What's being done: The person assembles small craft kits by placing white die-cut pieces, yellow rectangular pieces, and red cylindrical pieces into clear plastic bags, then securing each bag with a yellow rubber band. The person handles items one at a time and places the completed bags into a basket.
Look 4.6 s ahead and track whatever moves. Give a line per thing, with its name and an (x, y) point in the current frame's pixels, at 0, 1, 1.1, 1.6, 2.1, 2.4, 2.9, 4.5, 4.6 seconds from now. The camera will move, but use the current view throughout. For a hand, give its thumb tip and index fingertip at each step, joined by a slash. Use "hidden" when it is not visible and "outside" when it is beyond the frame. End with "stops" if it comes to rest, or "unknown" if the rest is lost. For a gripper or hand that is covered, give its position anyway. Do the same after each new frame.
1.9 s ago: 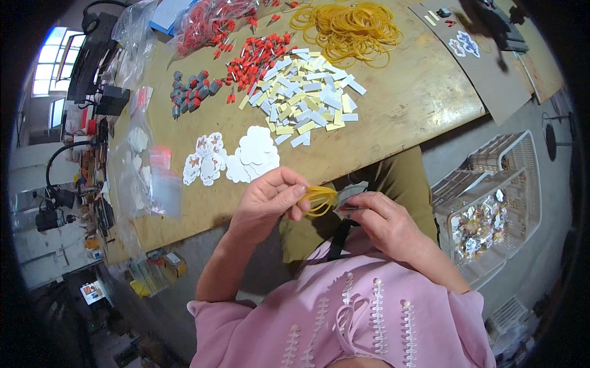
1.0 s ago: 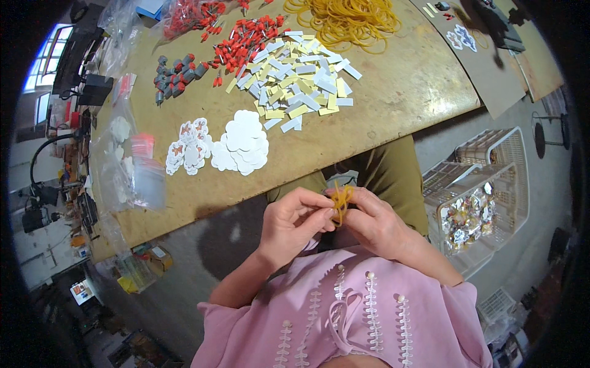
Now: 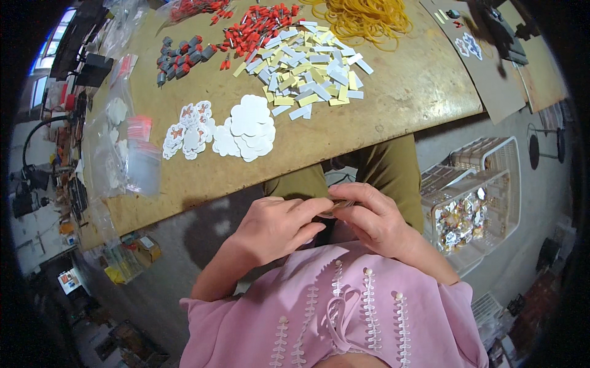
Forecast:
small clear plastic bag: (334, 210) (331, 207) (329, 207) (332, 201) (343, 204) (413, 173) hidden hidden hidden
small clear plastic bag: hidden hidden hidden hidden hidden hidden (143, 158) (318, 198) (317, 201)
left hand: (322, 226)/(326, 208) (320, 206)/(321, 201) (321, 205)/(321, 201) (318, 202)/(317, 199) (332, 200)/(330, 199) (322, 203)/(317, 203) (166, 166)/(156, 160) (309, 209)/(305, 209) (310, 208)/(307, 207)
right hand: (343, 220)/(337, 209) (341, 211)/(339, 204) (340, 211)/(339, 204) (347, 193)/(344, 187) (356, 193)/(354, 190) (431, 168)/(430, 167) (483, 208)/(483, 207) (320, 198)/(317, 207) (320, 196)/(318, 207)

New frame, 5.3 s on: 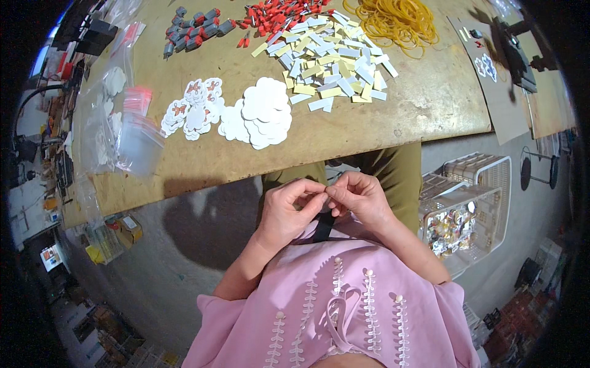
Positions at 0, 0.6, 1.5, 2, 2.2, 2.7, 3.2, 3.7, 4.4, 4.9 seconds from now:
small clear plastic bag: (326, 199) (333, 197) (332, 203) (328, 197) (324, 183) (324, 197) (319, 201) (326, 198) (314, 204) (312, 206)
white die-cut piece: hidden (273, 96) (271, 97) (261, 93) (265, 141) (320, 198) hidden hidden (317, 204) (315, 206)
left hand: (323, 197)/(320, 189) (323, 208)/(322, 203) (260, 116)/(257, 104) (242, 109)/(241, 101) (249, 148)/(250, 140) (294, 205)/(296, 200) (308, 202)/(314, 197) (310, 210)/(312, 202) (203, 127)/(199, 112) (195, 119)/(195, 109)
right hand: (328, 187)/(331, 195) (340, 181)/(343, 189) (351, 217)/(341, 206) (348, 211)/(337, 200) (345, 207)/(336, 194) (336, 215)/(325, 202) (332, 216)/(321, 203) (336, 215)/(325, 202) (335, 214)/(325, 205) (334, 215)/(324, 208)

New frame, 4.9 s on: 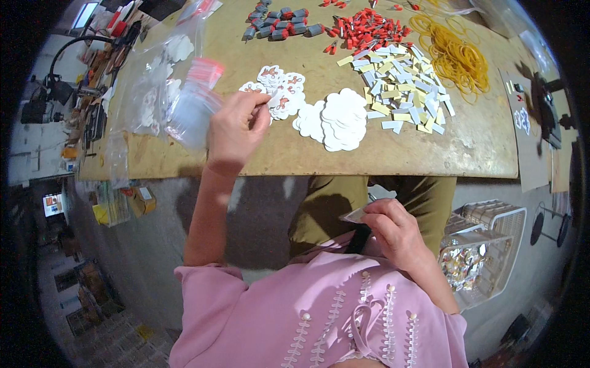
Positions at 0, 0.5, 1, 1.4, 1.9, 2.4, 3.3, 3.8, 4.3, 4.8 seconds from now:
small clear plastic bag: (356, 215) (357, 213) (357, 213) (355, 212) (356, 212) (355, 211) (354, 211) (356, 210) (359, 204) (359, 206)
white die-cut piece: (356, 216) (357, 214) (357, 214) (355, 213) (356, 212) (355, 212) (354, 212) (356, 211) (358, 205) hidden
white die-cut piece with orange print: hidden hidden hidden hidden (273, 103) (274, 105) (276, 109) (270, 105) (258, 116) (359, 207)
left hand: (263, 107)/(266, 97) (267, 114)/(265, 103) (274, 114)/(264, 104) (272, 115)/(266, 105) (276, 121)/(273, 98) (271, 116)/(273, 105) (273, 120)/(274, 112) (257, 109)/(258, 104) (256, 126)/(255, 119) (347, 217)/(359, 210)

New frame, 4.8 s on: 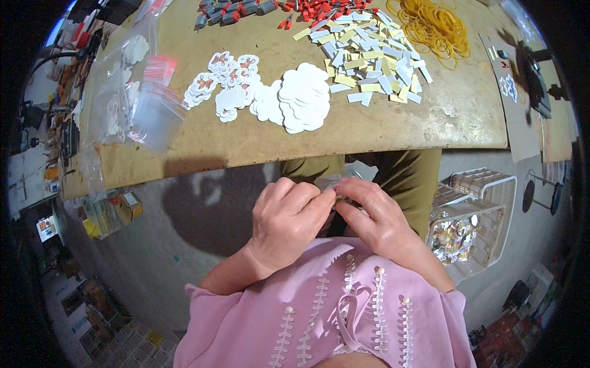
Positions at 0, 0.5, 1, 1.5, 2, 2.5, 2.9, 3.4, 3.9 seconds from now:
small clear plastic bag: (334, 190) (339, 194) (363, 179) (370, 166) (362, 179) (371, 173) (383, 184) stops
pair of small red pieces with metal pins: (285, 24) (285, 24) (280, 27) (321, 91) (364, 180) hidden hidden hidden hidden
gray cylinder with red cap: (267, 7) (267, 7) (267, 7) (267, 7) (267, 7) (285, 24) (387, 179) hidden hidden
left hand: (321, 203)/(333, 194) (328, 203)/(332, 195) (282, 27)/(275, 20) (351, 185)/(372, 173) (293, 80)/(297, 72) (285, 34)/(288, 21) (365, 182)/(381, 181) (411, 45)/(417, 35) (415, 26)/(409, 23)
right hand: (345, 218)/(344, 204) (351, 214)/(348, 201) (374, 207)/(372, 191) (370, 200)/(375, 184) (369, 208)/(370, 192) (380, 202)/(383, 187) (377, 208)/(378, 191) (380, 212)/(383, 198) (385, 212)/(387, 196)

